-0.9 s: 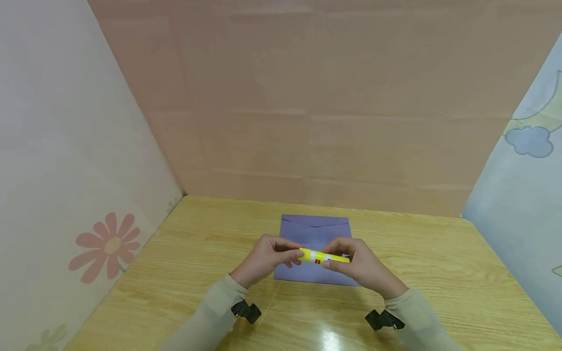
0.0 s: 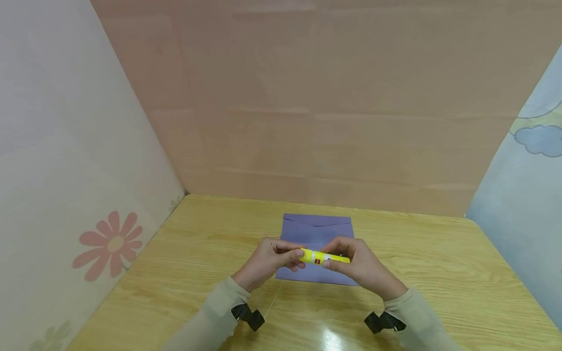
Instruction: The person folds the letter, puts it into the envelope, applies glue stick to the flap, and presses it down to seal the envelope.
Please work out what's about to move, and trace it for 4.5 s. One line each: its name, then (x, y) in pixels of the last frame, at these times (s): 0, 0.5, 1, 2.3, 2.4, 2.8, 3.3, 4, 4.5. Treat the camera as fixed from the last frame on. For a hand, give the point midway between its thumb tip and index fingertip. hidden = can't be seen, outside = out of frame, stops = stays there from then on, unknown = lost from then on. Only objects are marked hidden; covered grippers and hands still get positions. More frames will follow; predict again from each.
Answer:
yellow glue stick: (322, 257) (324, 259) (320, 266) (379, 242) (381, 243) (385, 242) stops
left hand: (310, 255) (312, 257) (315, 262) (296, 252) (296, 252) (296, 253) (294, 259) (293, 266) (300, 267)
right hand: (326, 262) (326, 263) (325, 268) (385, 245) (388, 245) (393, 244) (397, 244) (351, 254) (336, 270)

